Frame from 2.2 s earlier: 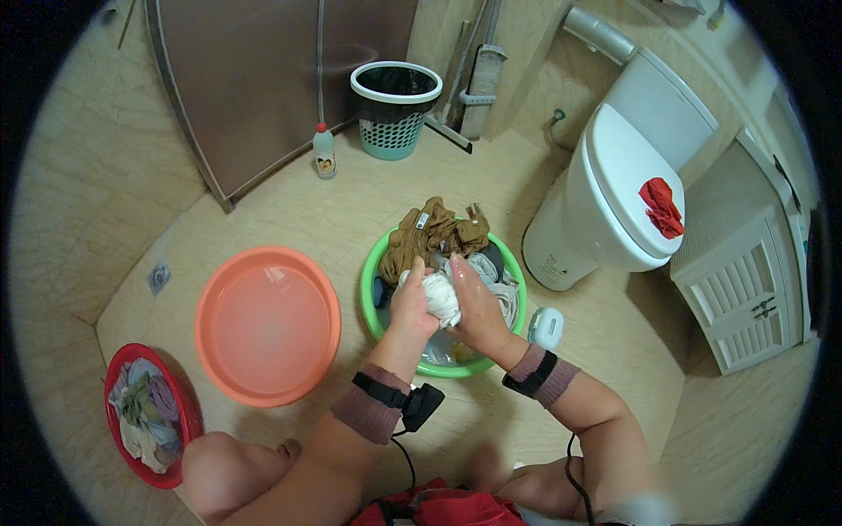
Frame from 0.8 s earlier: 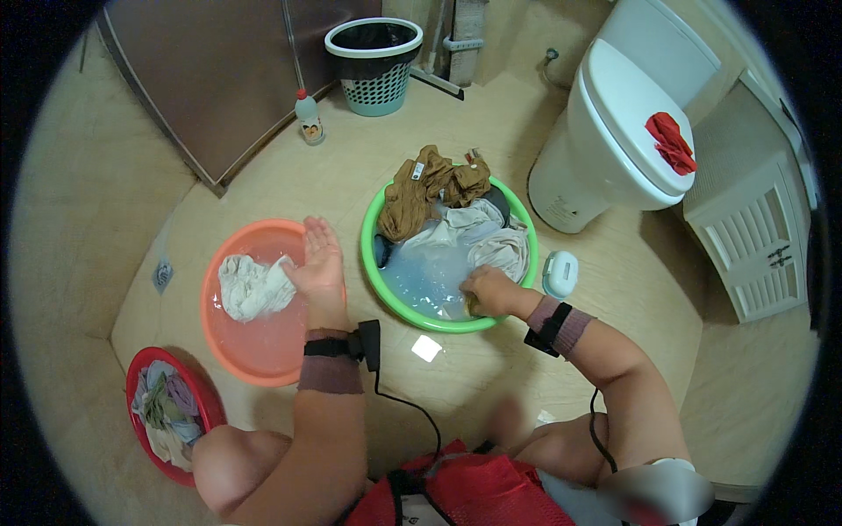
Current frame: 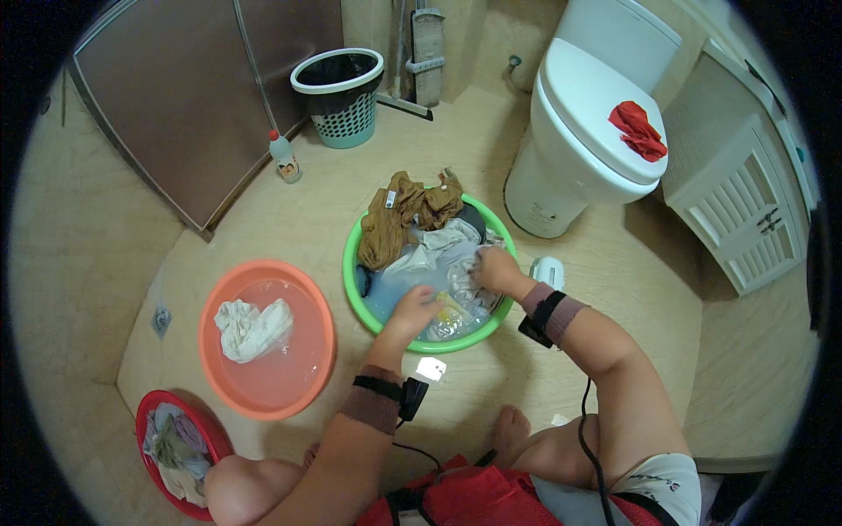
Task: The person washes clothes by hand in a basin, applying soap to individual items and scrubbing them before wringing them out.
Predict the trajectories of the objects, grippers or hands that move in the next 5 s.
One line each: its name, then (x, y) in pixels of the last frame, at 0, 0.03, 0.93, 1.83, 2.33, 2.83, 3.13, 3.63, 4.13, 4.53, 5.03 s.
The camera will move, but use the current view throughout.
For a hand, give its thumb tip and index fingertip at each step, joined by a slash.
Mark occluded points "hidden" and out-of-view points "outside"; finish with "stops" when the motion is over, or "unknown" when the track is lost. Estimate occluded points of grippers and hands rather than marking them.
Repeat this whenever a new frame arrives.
light grey T-shirt: (472, 276) (461, 277) (455, 300) (438, 262) (429, 274) (441, 281) (457, 277) (442, 278) (437, 282) (433, 271) (430, 283)
left hand: (438, 302)/(428, 291) (432, 301)/(423, 290) (436, 332)/(429, 300) (391, 257)/(394, 246) (433, 326)/(427, 298) (427, 317)/(413, 298) (441, 289)/(430, 253) (410, 290)/(405, 257) (370, 246)/(374, 243) (350, 222)/(353, 208) (403, 315)/(411, 299)
right hand: (470, 276)/(475, 263) (465, 282)/(470, 268) (455, 315)/(452, 294) (464, 283)/(464, 250) (447, 315)/(430, 300) (488, 294)/(482, 275) (444, 266)/(443, 259) (467, 288)/(465, 280) (477, 298)/(473, 273) (469, 273)/(474, 269) (467, 277)/(459, 270)

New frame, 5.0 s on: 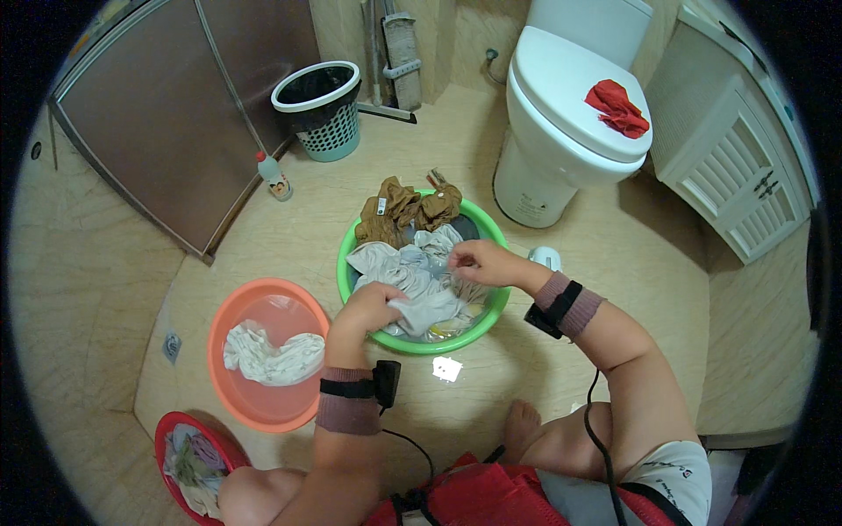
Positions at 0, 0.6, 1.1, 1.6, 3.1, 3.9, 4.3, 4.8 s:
light grey T-shirt: (410, 287) (426, 287) (446, 263) (456, 254) (438, 256) (453, 265) (445, 262) (444, 258)
left hand: (400, 319)/(407, 302) (428, 342)/(429, 308) (433, 297)/(425, 278) (414, 284)/(414, 265) (358, 256)/(364, 254) (423, 300)/(410, 286) (383, 269)/(384, 262) (354, 226)/(369, 220)
right hand: (459, 275)/(451, 269) (478, 253)/(482, 247) (502, 196)/(499, 201) (549, 164)/(547, 166) (533, 180)/(528, 183) (530, 182)/(523, 185) (526, 182)/(521, 187) (540, 156)/(532, 160)

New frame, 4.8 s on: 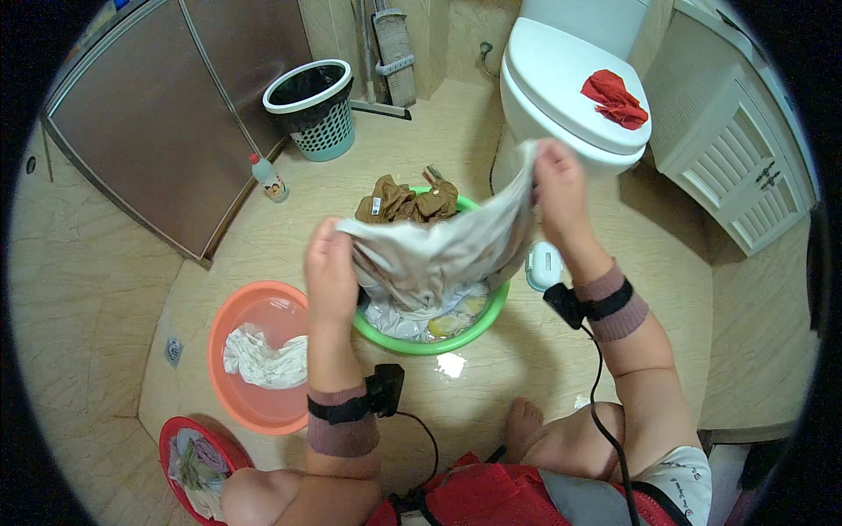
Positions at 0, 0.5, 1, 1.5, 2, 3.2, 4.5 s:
light grey T-shirt: (437, 258) (424, 280) (428, 283) (420, 291) (409, 288) (426, 308) (527, 387)
green plastic basin: (424, 276) (424, 276) (424, 276) (424, 276) (419, 275) (428, 291) (516, 373)
left hand: (344, 228)/(359, 221) (426, 317)/(412, 291) (423, 313)/(418, 296) (421, 339)/(410, 303) (415, 325)/(408, 308) (428, 322)/(424, 315) (547, 411)/(540, 405)
right hand: (536, 150)/(527, 154) (461, 315)/(458, 314) (460, 307)/(459, 307) (458, 320)/(462, 319) (446, 324)/(450, 317) (466, 336)/(469, 339) (568, 406)/(565, 404)

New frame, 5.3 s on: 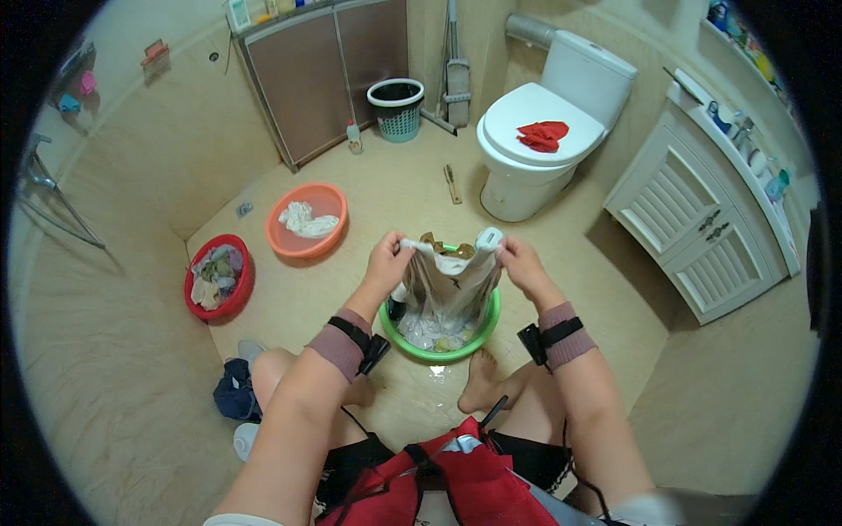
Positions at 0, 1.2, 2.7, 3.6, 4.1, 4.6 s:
light grey T-shirt: (447, 285) (440, 317) (454, 269) (440, 305) (435, 326) (435, 340)
left hand: (412, 246)/(410, 244) (422, 338)/(420, 311) (400, 220)/(406, 217) (407, 300)/(417, 285) (425, 347)/(437, 322) (418, 355)/(416, 355)
right hand: (496, 250)/(498, 254) (459, 325)/(459, 312) (526, 217)/(520, 210) (476, 295)/(475, 287) (447, 340)/(440, 339) (453, 353)/(454, 352)

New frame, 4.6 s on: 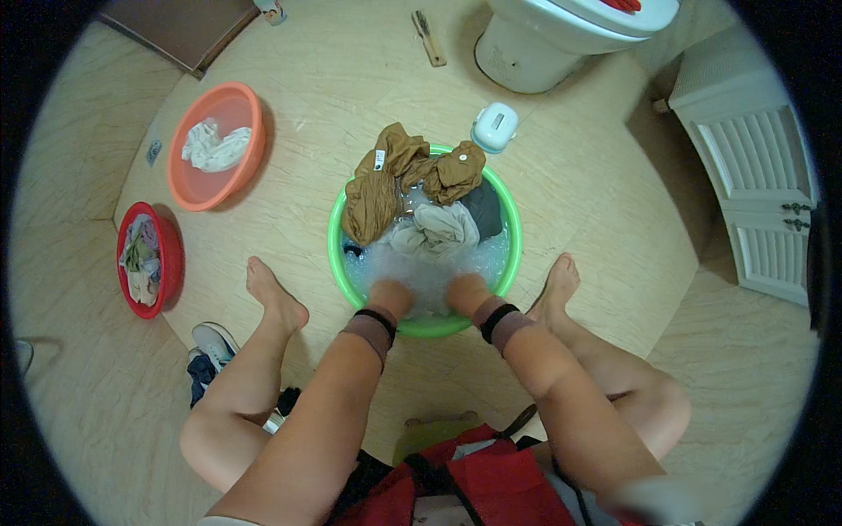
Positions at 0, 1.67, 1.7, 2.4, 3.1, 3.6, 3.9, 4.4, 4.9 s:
light grey T-shirt: (425, 276) (425, 262) (426, 263) (421, 265) (451, 345) (404, 273) (380, 231) (395, 290) (386, 252)
left hand: (404, 301)/(402, 296) (410, 304)/(428, 265) (411, 304)/(429, 265) (418, 296)/(413, 287) (397, 286)/(386, 194) (370, 233)/(404, 230) (311, 148)/(327, 149) (350, 185)/(388, 198) (296, 164)/(368, 176)
right hand: (452, 296)/(452, 291) (451, 291)/(432, 274) (451, 291)/(432, 274) (448, 290)/(453, 289) (533, 287)/(497, 256) (391, 326)/(389, 197) (364, 265)/(392, 217) (353, 276)/(379, 265) (385, 284)/(374, 226)

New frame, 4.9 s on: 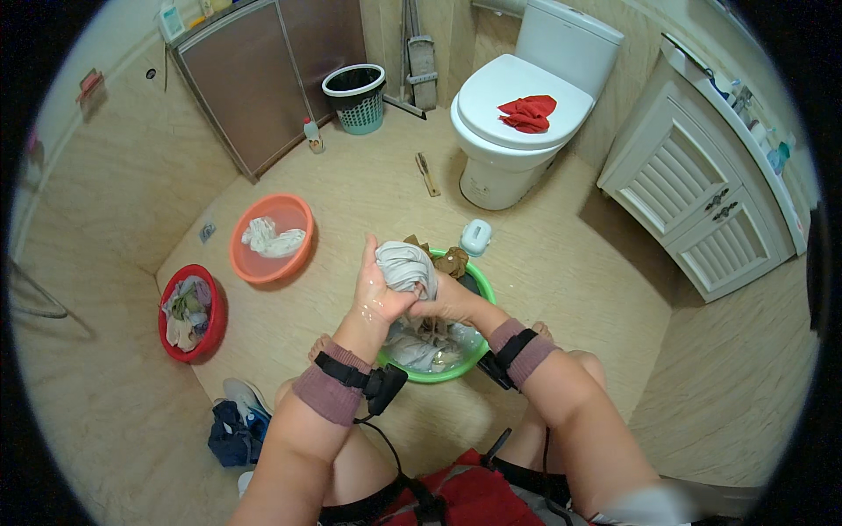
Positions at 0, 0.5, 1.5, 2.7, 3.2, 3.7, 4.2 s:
light grey T-shirt: (410, 281) (415, 295) (423, 288) (444, 293) (444, 298) (419, 296) (437, 298)
left hand: (369, 233)/(404, 241) (394, 247)/(417, 248) (407, 260)/(424, 253) (430, 276)/(444, 272) (454, 308)/(414, 242) (394, 251)/(431, 259) (405, 264)/(430, 270)
right hand: (410, 296)/(403, 273) (416, 314)/(404, 277) (434, 257)/(450, 245) (414, 305)/(423, 297) (443, 254)/(450, 245) (419, 318)/(415, 282) (438, 292)/(440, 275)

